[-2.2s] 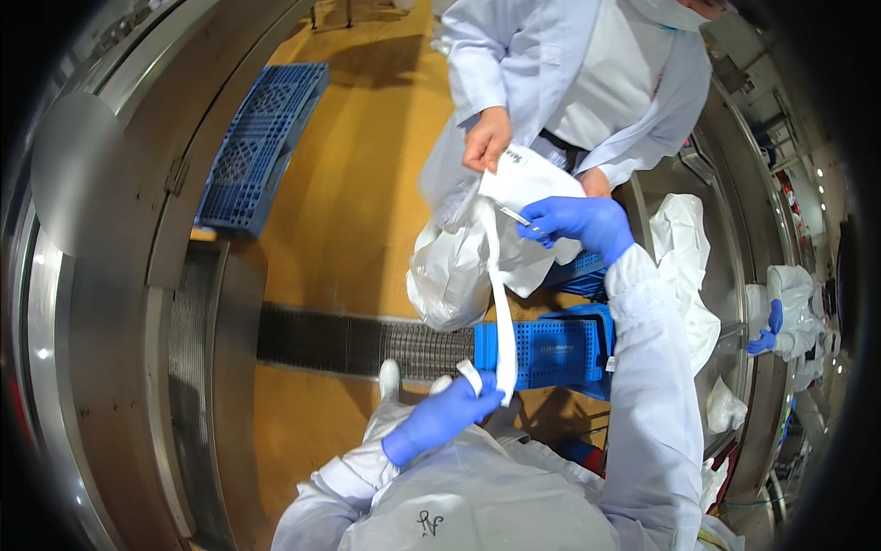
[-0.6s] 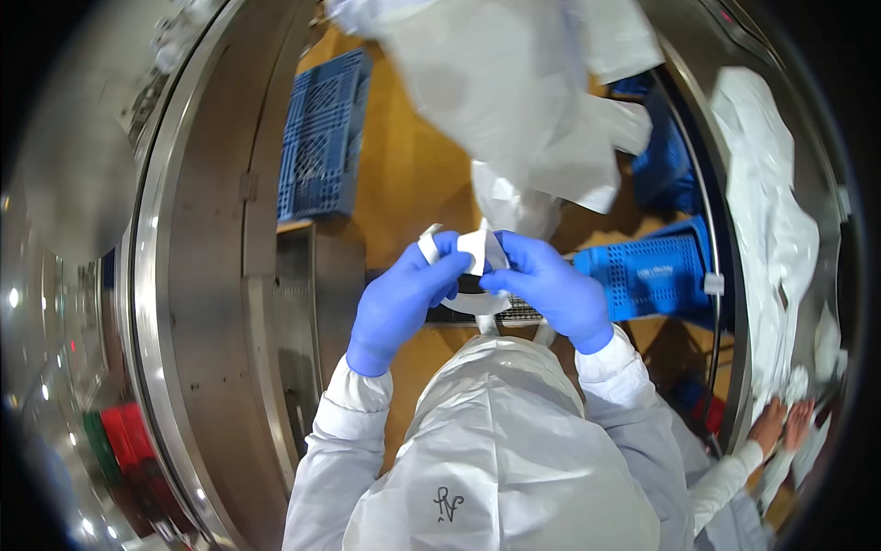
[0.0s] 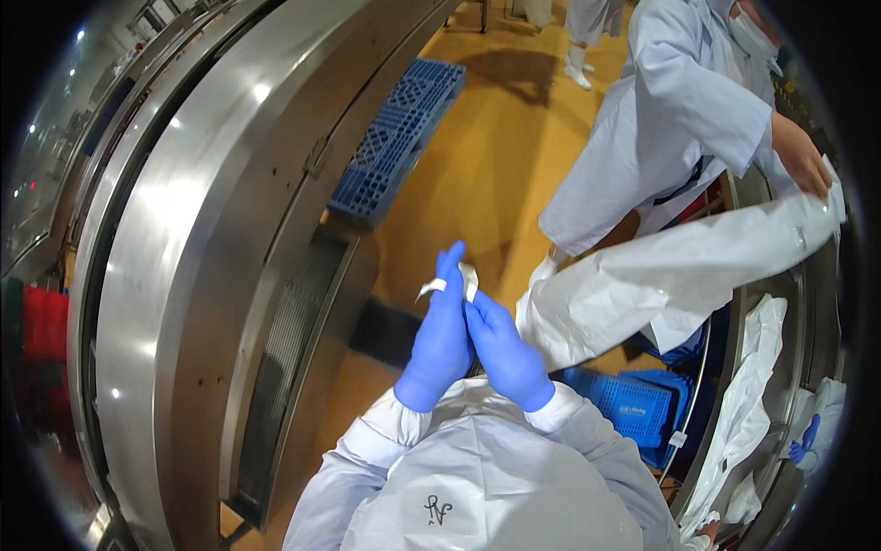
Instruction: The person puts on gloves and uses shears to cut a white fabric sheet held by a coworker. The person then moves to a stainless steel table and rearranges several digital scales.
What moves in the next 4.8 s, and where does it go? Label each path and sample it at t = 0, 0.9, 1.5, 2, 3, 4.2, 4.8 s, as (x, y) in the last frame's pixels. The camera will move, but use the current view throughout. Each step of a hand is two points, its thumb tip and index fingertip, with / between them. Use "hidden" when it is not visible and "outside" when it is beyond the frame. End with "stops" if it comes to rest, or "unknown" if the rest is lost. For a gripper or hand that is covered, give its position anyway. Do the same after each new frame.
narrow white plastic strip: (465, 282) (494, 32) outside outside outside hidden hidden
left hand: (466, 280)/(460, 252) (501, 48)/(488, 45) outside outside outside outside (612, 18)/(603, 21)
right hand: (465, 307)/(455, 293) (504, 20)/(490, 19) outside outside (581, 45)/(583, 49) (576, 33)/(567, 39) (583, 53)/(576, 61)

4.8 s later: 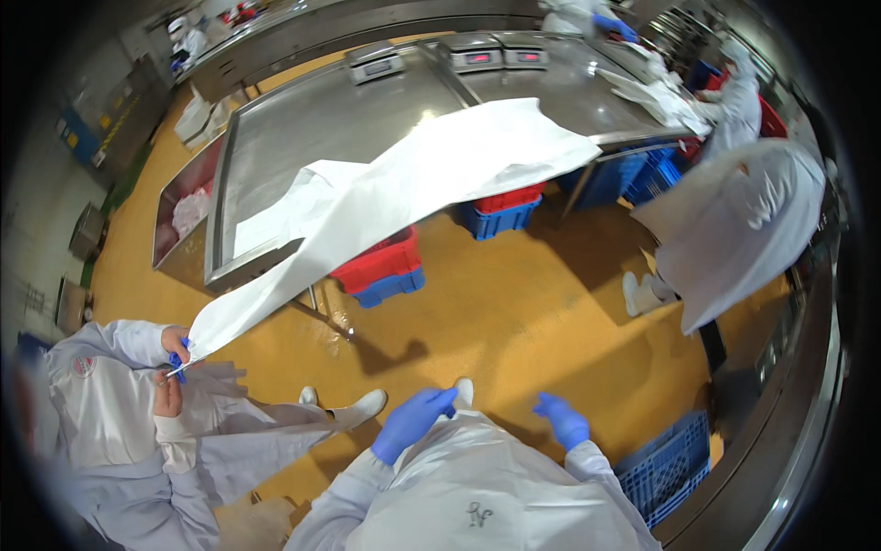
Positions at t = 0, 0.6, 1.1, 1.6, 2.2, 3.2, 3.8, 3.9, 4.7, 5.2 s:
long white plastic sheet: (427, 172) (427, 172) (462, 181) (449, 188) (475, 210) (575, 249) (548, 265) (551, 266) (567, 252) (571, 261)
left hand: (456, 394)/(453, 412) (545, 271)/(542, 285) (588, 273)/(582, 282) (602, 278)/(599, 286) (630, 286)/(621, 276) (691, 344)/(688, 334) (687, 368)/(681, 354) (690, 366)/(682, 352) (703, 355)/(694, 341) (708, 296)/(679, 295)
right hand: (541, 401)/(538, 404) (635, 264)/(631, 253) (613, 163)/(607, 169) (601, 172)/(599, 152) (657, 252)/(650, 252) (717, 221)/(711, 214) (710, 229)/(709, 224) (710, 229)/(709, 222) (728, 234)/(726, 226) (735, 246)/(732, 239)

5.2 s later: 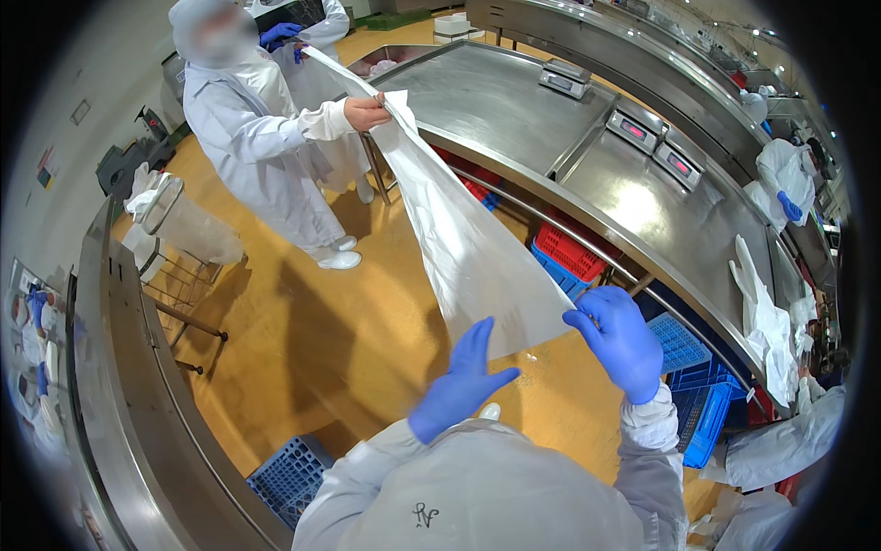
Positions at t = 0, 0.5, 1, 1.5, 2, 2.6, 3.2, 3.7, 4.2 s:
long white plastic sheet: (461, 234) (448, 241) (451, 241) (422, 208) (377, 178) (347, 142) stops
steel scissors: hidden (507, 265) (507, 265) (507, 265) (507, 265) (512, 259) (528, 238) (658, 226) (684, 251)
left hand: (514, 368)/(484, 322) (536, 349)/(529, 325) (518, 364)/(526, 327) (505, 347)/(511, 316) (483, 298)/(482, 294) (434, 289)/(423, 283) (403, 433)/(400, 437) (419, 239)/(421, 242) (503, 115)/(505, 114)
right hand: (569, 318)/(582, 319) (546, 345)/(554, 315) (575, 360)/(592, 324) (580, 361)/(593, 330) (575, 347)/(582, 317) (499, 256)/(497, 263) (517, 238)/(517, 247) (655, 231)/(658, 239) (636, 197)/(645, 197)

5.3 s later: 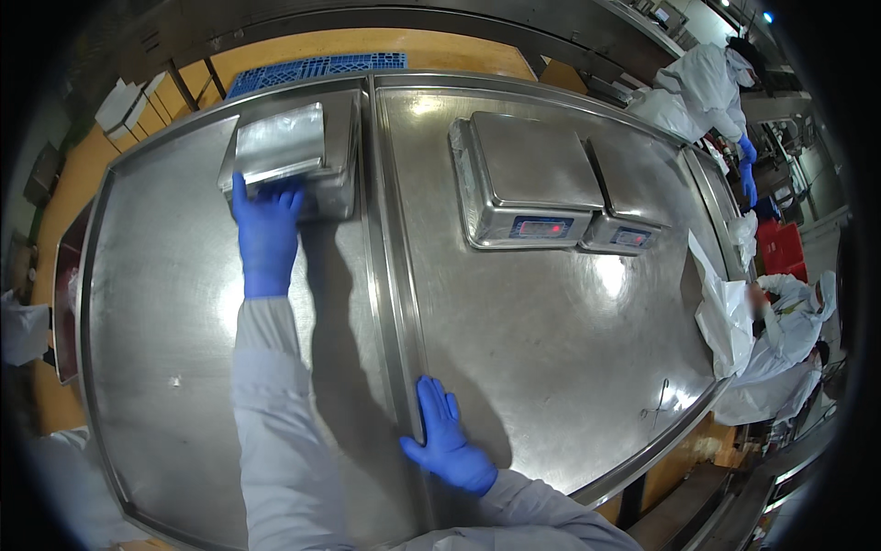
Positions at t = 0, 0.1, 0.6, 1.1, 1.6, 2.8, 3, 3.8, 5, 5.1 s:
steel scissors: (659, 404) (659, 404) (659, 404) (659, 404) (659, 410) hidden hidden (686, 386) hidden hidden
steel digital scale with unlit display: (300, 163) (284, 213) (270, 464) (327, 538) (606, 438) (637, 414) stops
steel digital scale with red display: (527, 179) (527, 179) (527, 179) (527, 179) (527, 179) (527, 183) (517, 178) (412, 377) (454, 407) (465, 424)
flat metal scraper: (279, 143) (255, 206) (220, 459) outside (605, 393) (545, 484) stops
left hand: (264, 186)/(270, 163) (234, 258)/(224, 234) (186, 465)/(188, 453) outside (619, 415)/(596, 386) (488, 210)/(474, 197) (511, 194)/(507, 191) (347, 291)/(302, 294) (372, 510)/(337, 478) (370, 510)/(337, 476)
right hand: (402, 438)/(422, 381) (403, 437)/(424, 378) (308, 518)/(302, 485) (407, 547)/(372, 533) (672, 428)/(667, 415) (666, 412)/(669, 391) (664, 408)/(667, 387) (659, 406)/(660, 389) (550, 487)/(544, 453) (543, 463)/(542, 417)

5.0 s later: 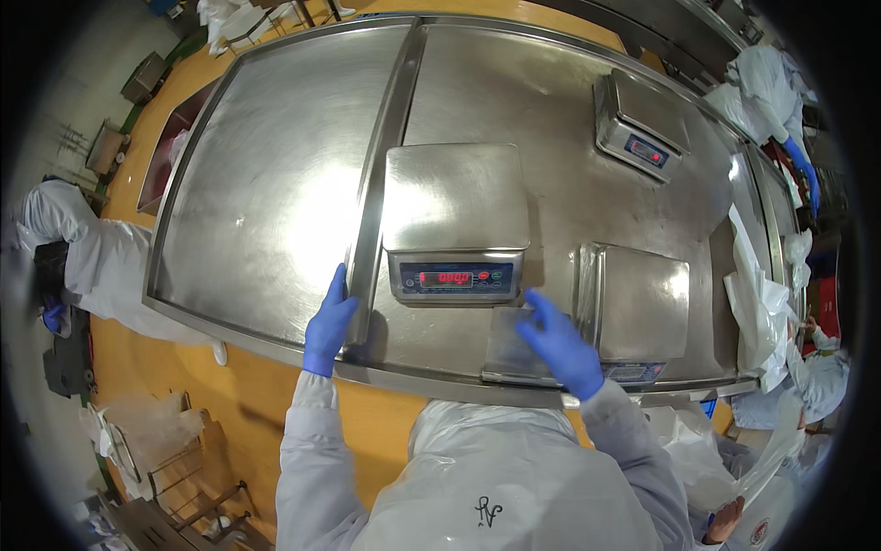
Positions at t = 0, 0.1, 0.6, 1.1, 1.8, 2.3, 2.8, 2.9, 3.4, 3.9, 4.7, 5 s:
steel digital scale with red display: (456, 220) (456, 223) (440, 224) (427, 233) (419, 239) (410, 244) (438, 220) (442, 213) (484, 122) (519, 69) stops
steel digital scale with red display: (641, 124) (641, 124) (641, 124) (641, 124) (665, 187) (664, 175) (664, 177) (664, 178) (659, 178) (583, 166) (444, 228) (442, 229)
left hand: (356, 297)/(342, 267) (354, 299)/(344, 266) (354, 304)/(347, 269) (357, 298)/(338, 275) (352, 301)/(334, 282) (347, 304)/(326, 289) (386, 304)/(377, 256) (408, 289)/(408, 243) (481, 140)/(479, 110) (504, 149)/(499, 145) (358, 325)/(346, 289) (356, 320)/(343, 287)
right hand: (520, 329)/(527, 301) (516, 287)/(530, 258) (547, 242)/(552, 216) (623, 131)/(629, 125) (719, 188)/(715, 191) (710, 164)/(713, 157) (666, 178)/(673, 153) (671, 176)/(674, 153) (664, 177)/(667, 151) (599, 173)/(594, 142) (473, 260)/(429, 235) (466, 287)/(446, 250)

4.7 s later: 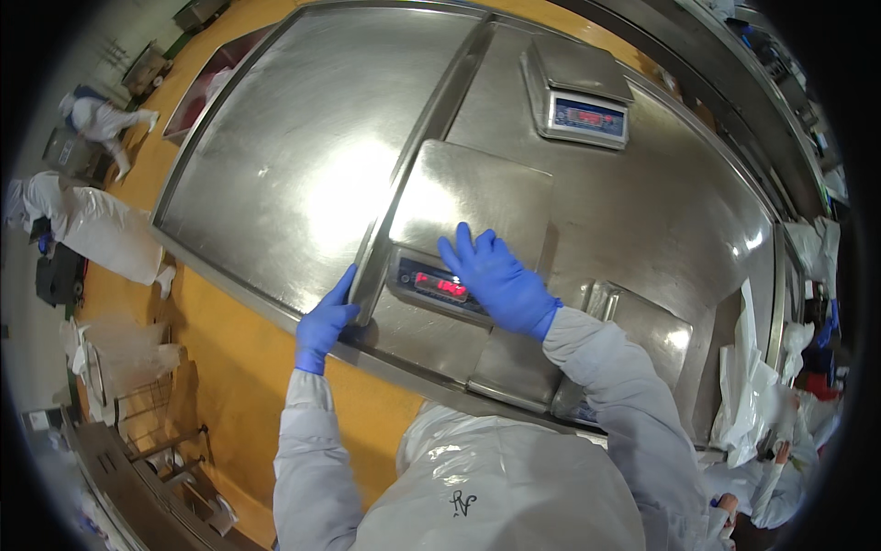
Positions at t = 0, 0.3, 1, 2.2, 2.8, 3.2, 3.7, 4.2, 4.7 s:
steel digital scale with red display: (578, 92) (578, 92) (578, 92) (580, 92) (637, 163) (645, 167) (678, 221) (714, 255) (748, 282)
flat metal scraper: (513, 372) (513, 372) (572, 350) (501, 109) stops
left hand: (358, 306)/(354, 266) (358, 300)/(351, 264) (357, 311)/(348, 268) (370, 282)/(355, 247) (373, 274)/(355, 242) (355, 268)/(345, 232) outside (429, 316)/(405, 270) (564, 359)/(544, 318)
right hand: (490, 271)/(453, 236) (477, 298)/(467, 256) (590, 378)/(579, 354) (542, 94)/(551, 85) (683, 181)/(687, 174) (636, 181)/(642, 150) (694, 262)/(698, 225) (736, 299)/(745, 263) (736, 297)/(754, 281)

